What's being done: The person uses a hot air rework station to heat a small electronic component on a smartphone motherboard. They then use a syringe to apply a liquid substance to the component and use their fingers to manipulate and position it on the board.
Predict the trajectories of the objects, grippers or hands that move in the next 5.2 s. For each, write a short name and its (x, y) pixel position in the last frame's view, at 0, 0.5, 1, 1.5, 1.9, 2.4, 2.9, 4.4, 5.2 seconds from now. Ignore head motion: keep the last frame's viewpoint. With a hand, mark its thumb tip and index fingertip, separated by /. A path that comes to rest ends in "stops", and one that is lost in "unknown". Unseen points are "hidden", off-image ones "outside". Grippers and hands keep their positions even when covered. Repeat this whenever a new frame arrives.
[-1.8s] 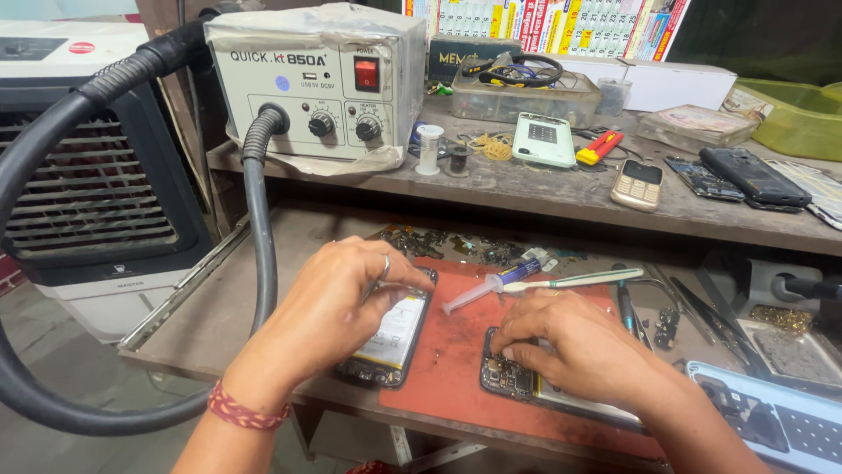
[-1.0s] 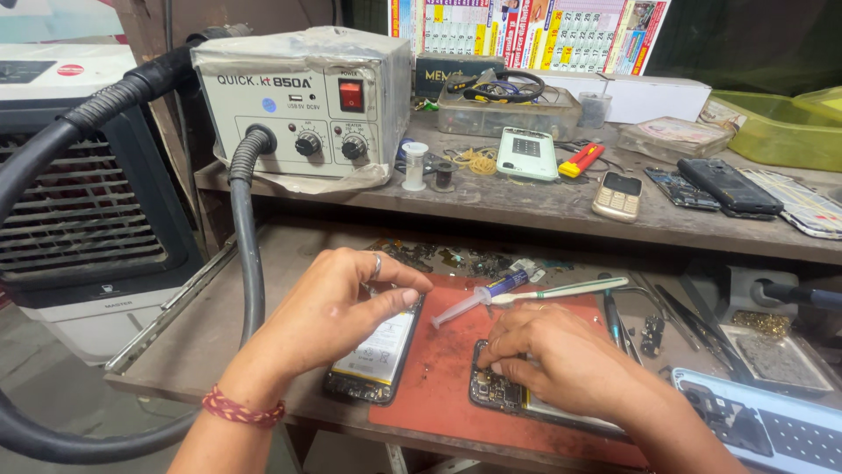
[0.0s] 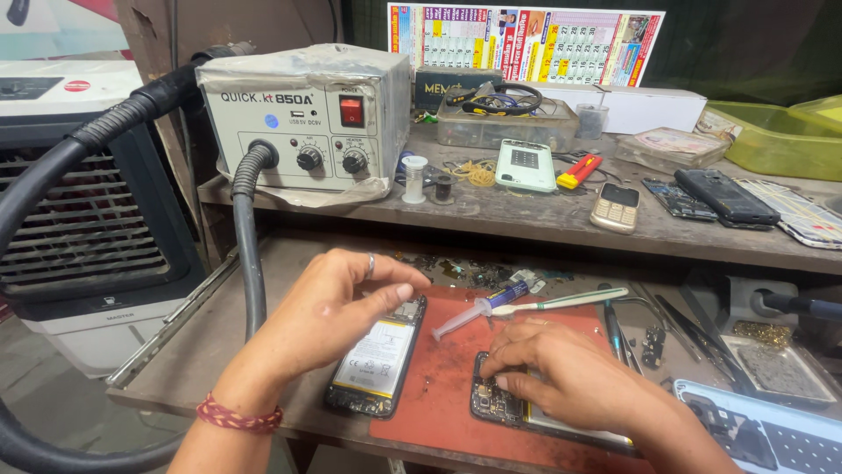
left hand: (409, 294)/(421, 285) (424, 325)/(453, 312) (443, 370)/(468, 366) (449, 380)/(469, 373) (456, 383)/(472, 373) (462, 383)/(477, 377) (454, 382)/(473, 372) (475, 339)/(487, 323) (475, 381)/(481, 369)
right hand: (506, 389)/(485, 374) (512, 381)/(489, 364) (518, 390)/(494, 379) (515, 391)/(492, 380) (515, 389)/(494, 376) (514, 387)/(502, 378) (516, 388)/(492, 369) (574, 337)/(557, 322) (565, 336)/(566, 326)

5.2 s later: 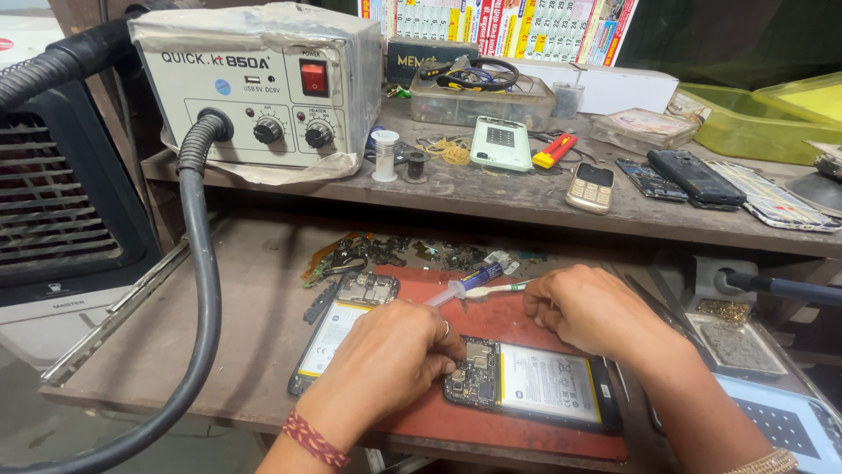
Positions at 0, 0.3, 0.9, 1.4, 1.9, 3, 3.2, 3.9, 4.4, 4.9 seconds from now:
left hand: (448, 368)/(453, 355) (443, 362)/(453, 358) (407, 340)/(416, 335) (446, 337)/(443, 325) (446, 346)/(447, 341) (442, 347)/(444, 347) (448, 358)/(440, 357) (441, 351)/(438, 352) (447, 364)/(438, 365) (449, 364)/(436, 368)
right hand: (538, 320)/(539, 310) (515, 321)/(507, 307) (472, 349)/(462, 338) (472, 337)/(459, 320) (472, 337)/(467, 327) (478, 345)/(471, 334) (479, 352)/(470, 337) (480, 366)/(467, 356) (482, 354)/(470, 344) (481, 368)/(472, 360)

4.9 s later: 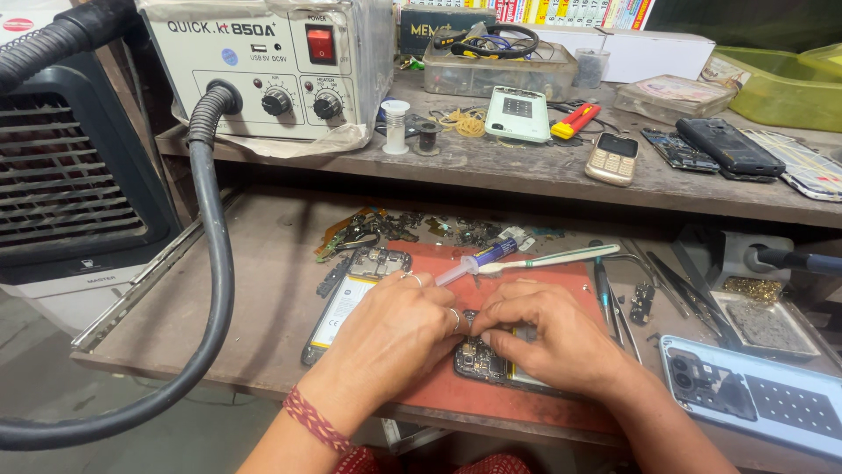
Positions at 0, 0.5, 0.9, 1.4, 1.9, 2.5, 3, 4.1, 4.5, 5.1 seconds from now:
left hand: (457, 336)/(443, 339) (448, 338)/(441, 341) (452, 333)/(443, 337) (447, 327)/(443, 327) (445, 321)/(442, 315) (449, 323)/(448, 316) (443, 329)/(447, 320) (443, 338)/(452, 331) (442, 341)/(457, 335) (440, 336)/(451, 330)

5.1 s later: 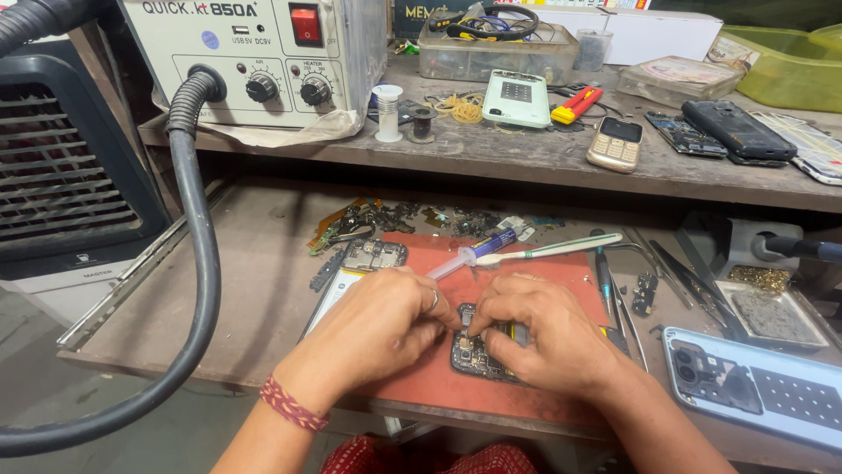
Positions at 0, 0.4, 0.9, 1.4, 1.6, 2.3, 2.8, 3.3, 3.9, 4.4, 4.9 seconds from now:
left hand: (435, 331)/(447, 325) (437, 333)/(449, 327) (432, 342)/(453, 338) (433, 340)/(449, 329) (438, 342)/(447, 324) (432, 340)/(456, 335) (432, 341)/(456, 334) (434, 335)/(448, 321) (447, 327)/(440, 316) (448, 320)/(447, 313) (448, 313)/(454, 304)
right hand: (492, 339)/(479, 332) (490, 337)/(480, 331) (495, 340)/(482, 335) (488, 337)/(478, 330) (489, 333)/(479, 325) (489, 329)/(479, 320) (490, 327)/(480, 318) (487, 328)/(475, 319) (484, 323)/(477, 308) (488, 324)/(476, 311) (494, 309)/(479, 294)

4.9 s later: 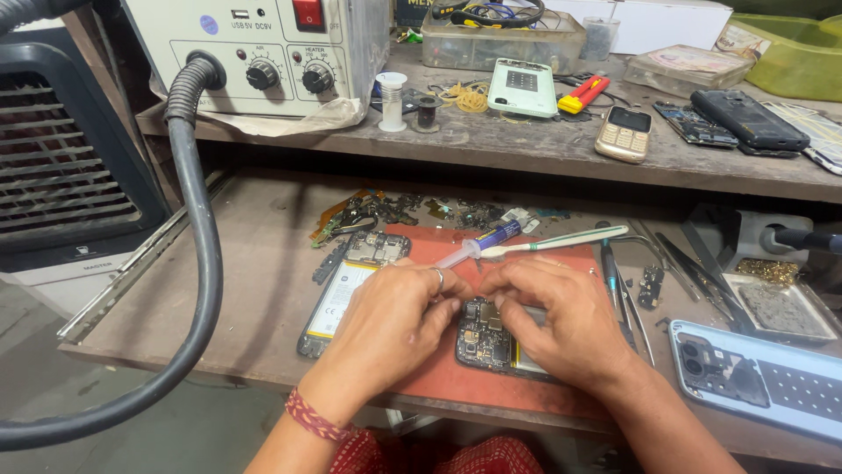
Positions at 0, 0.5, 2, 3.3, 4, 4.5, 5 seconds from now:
left hand: (456, 305)/(462, 297) (446, 323)/(458, 304) (463, 312)/(474, 282) (450, 311)/(460, 280) (454, 317)/(462, 284) (471, 300)/(483, 270) (500, 274)/(504, 251)
right hand: (503, 302)/(487, 287) (501, 322)/(480, 312) (501, 323)/(490, 308) (505, 326)/(485, 320) (504, 328)/(487, 322) (501, 314)/(490, 295) (540, 281)/(522, 264)

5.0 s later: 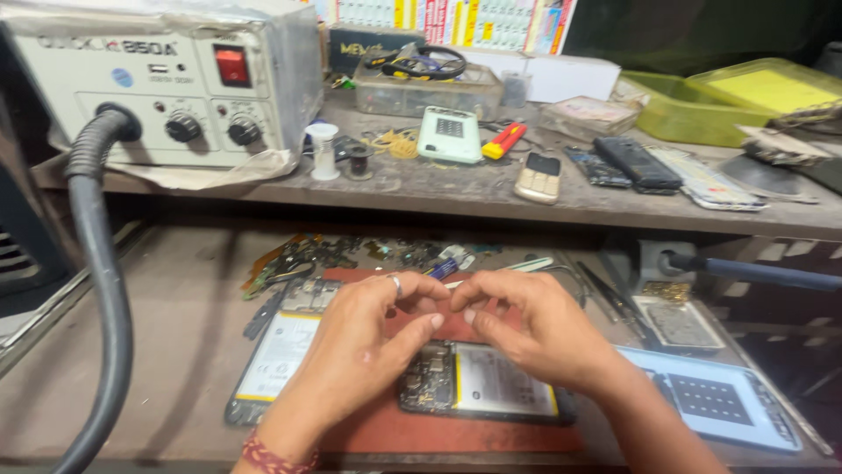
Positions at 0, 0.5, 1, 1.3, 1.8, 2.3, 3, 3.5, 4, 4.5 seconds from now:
left hand: (437, 318)/(441, 295) (461, 344)/(473, 309) (471, 414)/(493, 336) (470, 422)/(486, 340) (452, 404)/(471, 322) (485, 405)/(502, 317) (495, 407)/(507, 328) (496, 411)/(512, 334) (492, 409)/(501, 338) (491, 413)/(498, 339)
right hand: (477, 320)/(459, 306) (528, 353)/(504, 330) (526, 343)/(500, 334) (520, 345)/(498, 336) (524, 334)/(496, 327) (556, 350)/(529, 337) (553, 342)/(529, 330) (551, 348)/(528, 335) (540, 345)/(534, 338) (536, 355)/(532, 341)

